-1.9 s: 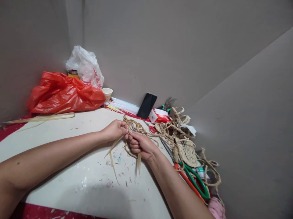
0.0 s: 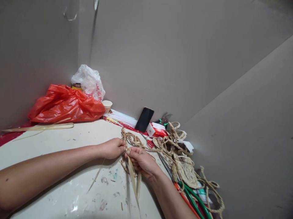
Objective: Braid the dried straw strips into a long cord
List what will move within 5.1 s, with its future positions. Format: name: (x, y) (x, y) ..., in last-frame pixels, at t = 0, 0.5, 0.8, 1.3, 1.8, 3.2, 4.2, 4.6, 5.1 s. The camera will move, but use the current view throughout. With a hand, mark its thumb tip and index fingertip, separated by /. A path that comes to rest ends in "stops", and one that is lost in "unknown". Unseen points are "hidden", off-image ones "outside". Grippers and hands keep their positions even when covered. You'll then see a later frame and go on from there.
right hand: (126, 150)/(128, 156) (127, 153)/(129, 160) (129, 154)/(131, 162) (123, 157)/(123, 166) (133, 142)/(131, 149) (126, 152)/(128, 155) (129, 154)/(129, 161) (124, 156)/(124, 166) (134, 145)/(134, 154)

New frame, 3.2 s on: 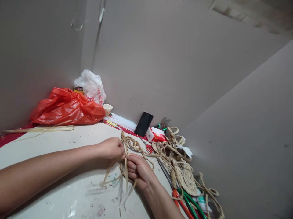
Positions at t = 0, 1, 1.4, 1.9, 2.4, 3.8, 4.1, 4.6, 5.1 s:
wide dried straw strip: (44, 129) (44, 129) (44, 129) (44, 129) (44, 129) hidden (77, 146) (110, 175) (113, 179)
left hand: (123, 152)/(122, 157) (128, 156)/(123, 160) (126, 156)/(123, 160) (130, 156)/(126, 157) (129, 160)/(125, 160) (69, 132)/(68, 133) (96, 131)/(98, 130) (120, 155)/(123, 150) (126, 156)/(123, 155)
right hand: (125, 156)/(127, 159) (128, 158)/(128, 166) (124, 159)/(123, 170) (134, 149)/(133, 158) (125, 153)/(129, 163) (126, 154)/(131, 164) (126, 154)/(131, 163) (128, 151)/(126, 162) (128, 151)/(128, 161)

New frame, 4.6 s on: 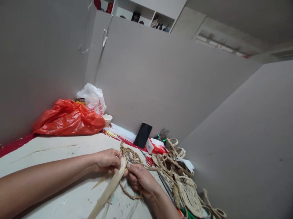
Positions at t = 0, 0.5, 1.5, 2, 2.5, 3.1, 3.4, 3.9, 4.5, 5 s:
wide dried straw strip: (109, 190) (112, 194) (107, 195) (81, 145) (52, 136) stops
left hand: (120, 167)/(122, 162) (126, 169)/(123, 167) (129, 168)/(124, 169) (107, 108)/(103, 114) (99, 148)/(94, 147) (126, 170)/(122, 167) (126, 166)/(122, 171) (126, 164)/(125, 165) (125, 171)/(123, 167) (125, 169)/(123, 166)
right hand: (128, 163)/(126, 175) (127, 163)/(128, 174) (124, 165)/(132, 173) (124, 168)/(130, 176) (123, 166)/(130, 174) (126, 163)/(127, 173) (128, 164)/(125, 174) (128, 165)/(126, 175) (126, 165)/(129, 177) (124, 165)/(129, 178)

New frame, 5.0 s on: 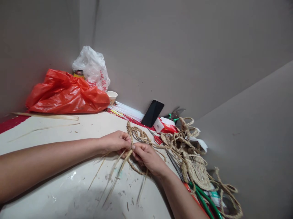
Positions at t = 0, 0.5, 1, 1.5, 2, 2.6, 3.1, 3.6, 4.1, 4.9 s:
left hand: (133, 148)/(130, 146) (129, 148)/(128, 146) (132, 148)/(130, 145) (130, 149)/(131, 147) (131, 153)/(132, 145) (132, 148)/(134, 151) (133, 150)/(130, 156) (134, 149)/(129, 154) (132, 150)/(126, 154) (134, 152)/(129, 156)
right hand: (131, 144)/(136, 157) (129, 145)/(134, 157) (130, 142)/(130, 153) (130, 143)/(133, 156) (130, 145)/(136, 156) (133, 146)/(138, 157) (132, 149)/(133, 156) (130, 150)/(133, 158) (133, 152)/(135, 160) (126, 172)/(127, 183)

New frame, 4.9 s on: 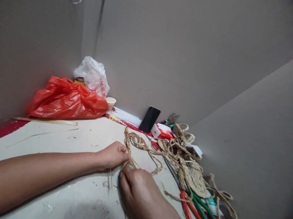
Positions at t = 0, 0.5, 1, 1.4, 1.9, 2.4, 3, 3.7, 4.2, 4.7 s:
left hand: (131, 158)/(127, 161) (135, 156)/(128, 159) (127, 157)/(125, 161) (129, 164)/(130, 167) (128, 146)/(125, 152) (129, 158)/(126, 164) (130, 158)/(126, 164) (134, 156)/(128, 160) (126, 157)/(125, 165) (118, 187)/(122, 188)
right hand: (124, 178)/(125, 190) (131, 148)/(129, 163) (130, 152)/(134, 164) (127, 153)/(133, 170) (129, 155)/(128, 160) (127, 159)/(128, 168) (127, 160)/(125, 174) (132, 150)/(130, 161) (129, 154)/(134, 168) (127, 155)/(130, 167)

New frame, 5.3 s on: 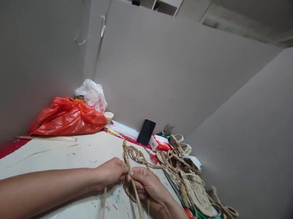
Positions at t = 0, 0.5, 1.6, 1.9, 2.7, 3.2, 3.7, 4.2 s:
left hand: (131, 170)/(129, 181) (131, 174)/(126, 181) (131, 176)/(126, 181) (133, 174)/(129, 178) (125, 174)/(125, 182) (116, 206)/(122, 203) outside (76, 139)/(75, 139)
right hand: (130, 170)/(130, 180) (125, 176)/(126, 188) (128, 189)/(125, 195) unknown

